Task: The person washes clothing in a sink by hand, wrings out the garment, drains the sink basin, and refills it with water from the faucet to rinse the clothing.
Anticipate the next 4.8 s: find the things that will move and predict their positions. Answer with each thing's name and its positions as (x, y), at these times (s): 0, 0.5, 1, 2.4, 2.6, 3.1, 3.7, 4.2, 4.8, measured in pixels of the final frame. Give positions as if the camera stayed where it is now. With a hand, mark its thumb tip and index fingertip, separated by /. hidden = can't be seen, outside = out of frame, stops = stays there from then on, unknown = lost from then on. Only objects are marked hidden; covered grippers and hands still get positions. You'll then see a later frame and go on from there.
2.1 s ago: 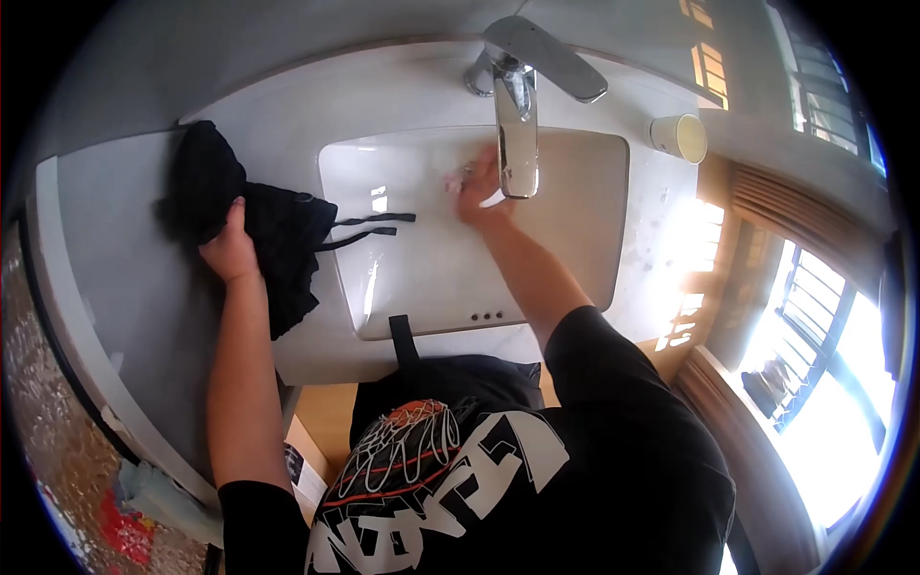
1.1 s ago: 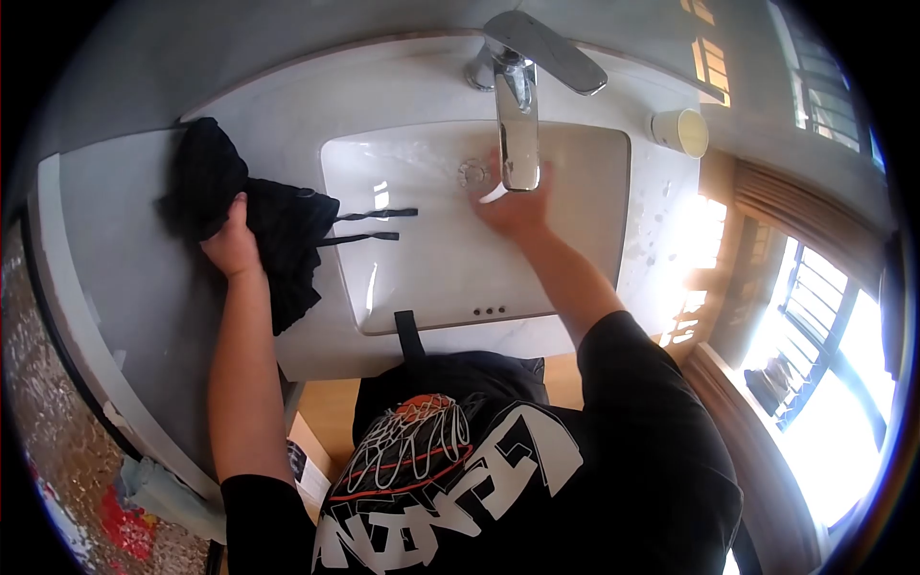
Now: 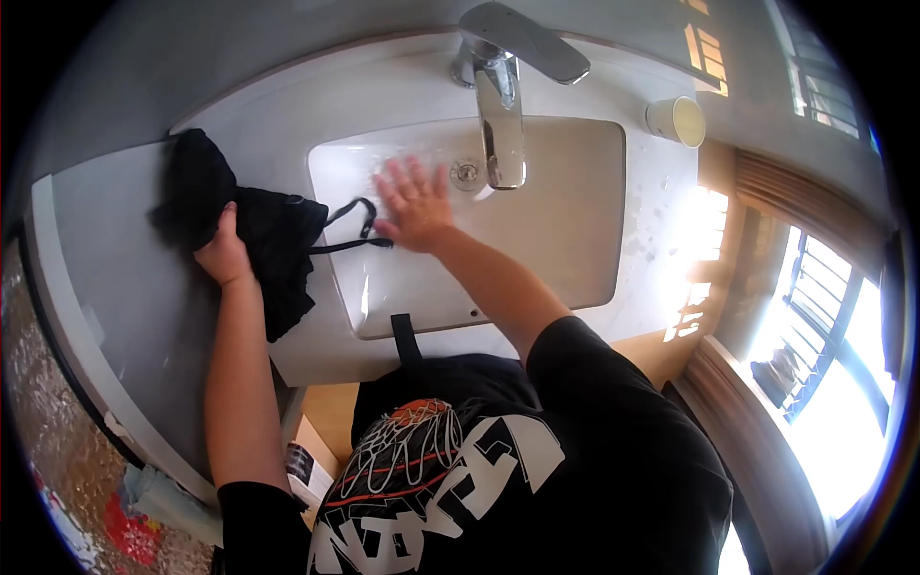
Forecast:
right hand: (380, 221)/(381, 173) (479, 185)/(490, 149) (468, 207)/(481, 165) (563, 148)/(585, 58) (569, 180)/(576, 93) (527, 268)/(523, 223) (457, 223)/(462, 178) (454, 218)/(463, 176) (540, 170)/(568, 113)

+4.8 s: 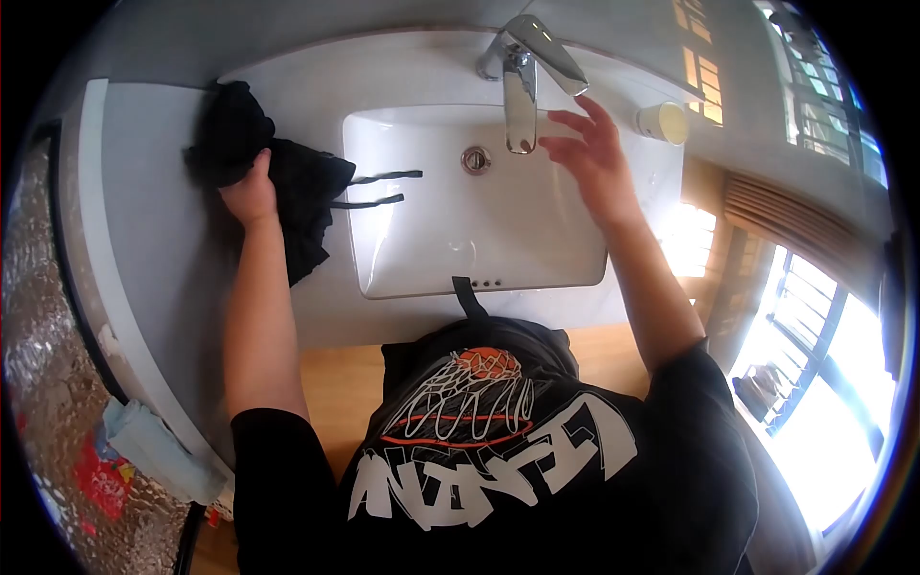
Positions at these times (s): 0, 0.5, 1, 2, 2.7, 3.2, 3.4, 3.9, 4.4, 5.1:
black clothing: (285, 175) (286, 175) (286, 177) (297, 185) (501, 197) (483, 185) (475, 183) (474, 191) (461, 170) (489, 200)
left hand: (262, 148)/(237, 144) (263, 146)/(236, 145) (261, 149)/(243, 144) (281, 153)/(243, 146) (436, 229)/(424, 224) (496, 238)/(458, 179) (473, 217)/(453, 176) (451, 220)/(446, 167) (472, 204)/(457, 153) (425, 222)/(427, 186)
right hand: (549, 137)/(572, 102) (507, 170)/(523, 154) (454, 204)/(468, 159) (475, 211)/(503, 164) (548, 205)/(566, 185) (509, 203)/(516, 183) (520, 192)/(517, 197) (526, 222)/(539, 186) (480, 192)/(486, 146) (540, 188)/(550, 168)

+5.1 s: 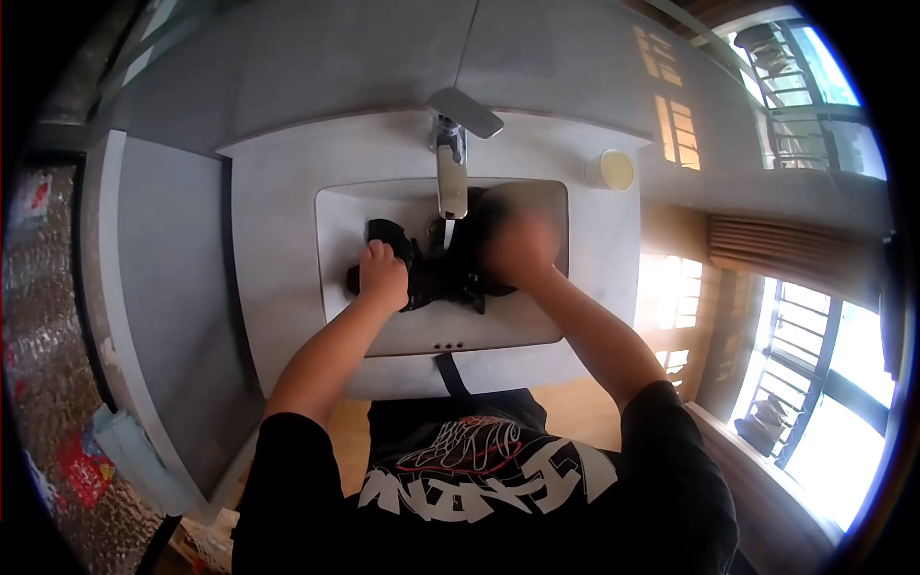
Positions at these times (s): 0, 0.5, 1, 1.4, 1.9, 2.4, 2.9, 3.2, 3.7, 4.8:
black clothing: (448, 267) (453, 271) (457, 266) (470, 266) (464, 267) (496, 294) (548, 285) (689, 465) (479, 325) (451, 274)
left hand: (392, 289)/(394, 256) (407, 275)/(408, 250) (464, 251)/(473, 240) (485, 243)/(487, 235) (460, 285)/(464, 259) (458, 260)/(458, 250) (329, 254)/(331, 223) (228, 295)/(214, 253) (378, 335)/(378, 329) (442, 247)/(436, 220)
right hand: (494, 253)/(505, 233) (491, 234)/(495, 225) (477, 291)/(478, 269) (488, 252)/(500, 214) (487, 282)/(508, 266) (571, 347)/(576, 309) (827, 356)/(868, 294) unknown

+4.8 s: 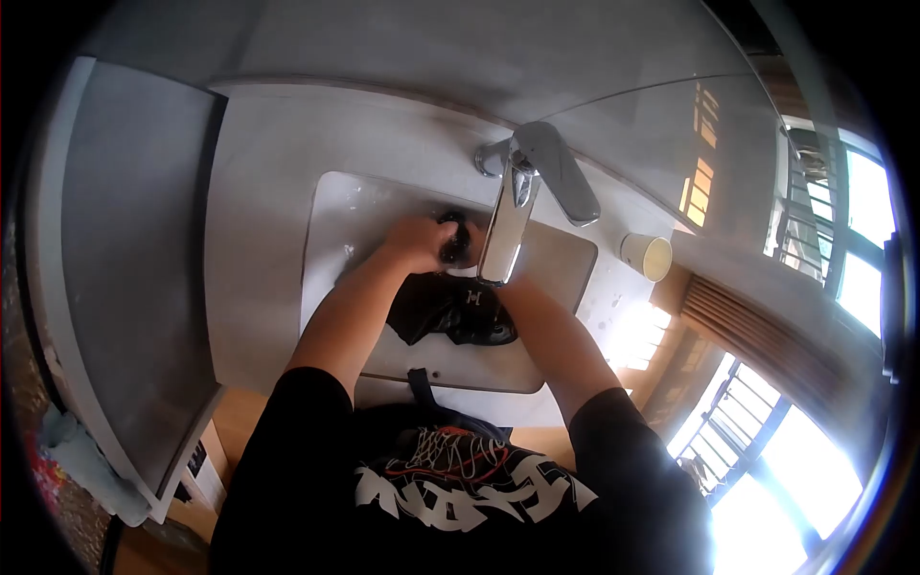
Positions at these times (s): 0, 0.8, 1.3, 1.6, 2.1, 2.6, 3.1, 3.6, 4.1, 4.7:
black clothing: (446, 295) (445, 293) (440, 297) (439, 294) (435, 297) (437, 293) (439, 286) (428, 300) (457, 310) (439, 280)
left hand: (445, 265)/(446, 231) (443, 265)/(445, 230) (440, 280)/(444, 218) (432, 274)/(437, 234) (435, 284)/(457, 226) (441, 283)/(444, 215) (440, 268)/(446, 223) (422, 291)/(394, 264) (407, 267)/(370, 244) (408, 297)/(441, 232)
right hand: (459, 256)/(466, 239) (455, 251)/(463, 228) (449, 277)/(453, 219) (458, 251)/(466, 218) (448, 270)/(458, 230) (455, 272)/(468, 222) (456, 250)/(457, 233) (464, 307)/(483, 282) (565, 321)/(580, 293) (447, 313)/(489, 265)

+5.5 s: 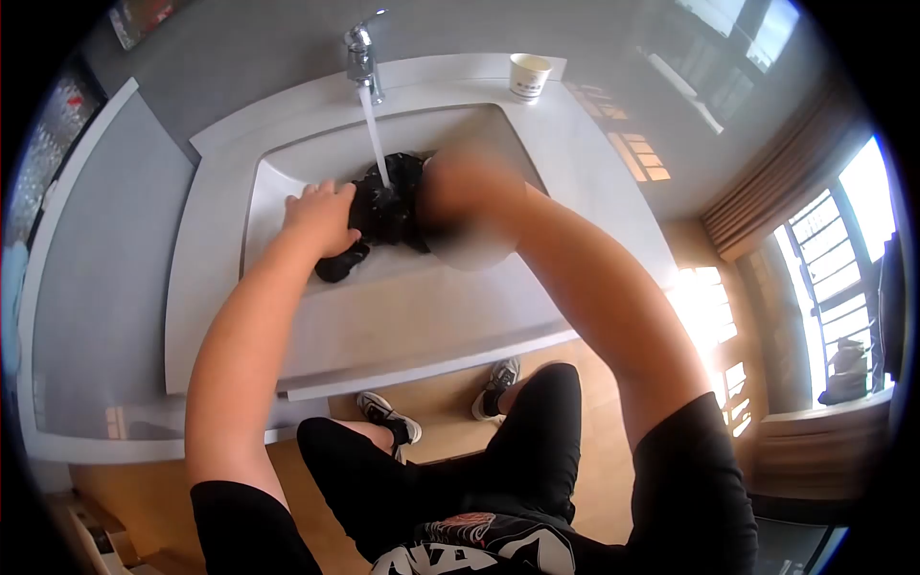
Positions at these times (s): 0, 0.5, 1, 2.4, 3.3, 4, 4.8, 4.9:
black clothing: (391, 204) (406, 221) (406, 221) (379, 196) (387, 189) stops
left hand: (357, 234)/(346, 191) (359, 304)/(332, 284) (354, 297)/(329, 288) (308, 209)/(323, 168) (301, 194)/(304, 184) (378, 229)/(364, 176) (372, 242)/(339, 174) (380, 234)/(350, 170)
right hand: (440, 207)/(452, 200) (460, 268)/(465, 256) (457, 276)/(478, 265) (437, 180)/(416, 164) (458, 148)/(459, 145) (412, 212)/(402, 163) (403, 217)/(408, 156) (393, 217)/(405, 150)

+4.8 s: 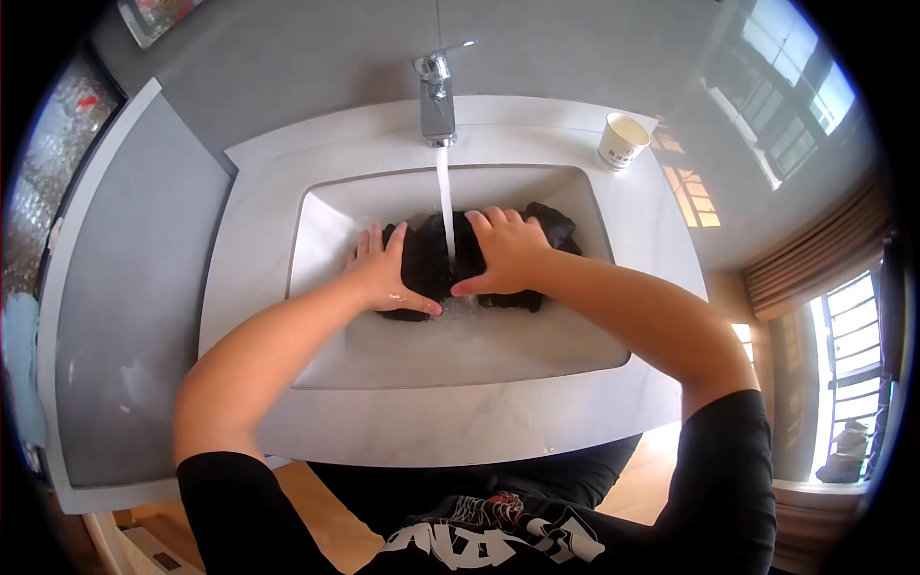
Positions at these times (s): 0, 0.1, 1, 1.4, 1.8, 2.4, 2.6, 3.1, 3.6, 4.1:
left hand: (429, 314)/(397, 223) (437, 301)/(410, 218) (432, 267)/(420, 221) (432, 264)/(418, 223) (426, 266)/(418, 223) (426, 262)/(417, 224) (433, 256)/(421, 226) (433, 270)/(423, 227) (434, 272)/(426, 225) (428, 258)/(423, 224)
right hand: (467, 296)/(478, 219) (454, 288)/(475, 206) (460, 265)/(463, 231) (460, 258)/(463, 228) (458, 257)/(462, 228) (455, 261)/(455, 227) (452, 262)/(456, 228) (457, 245)/(460, 228) stops

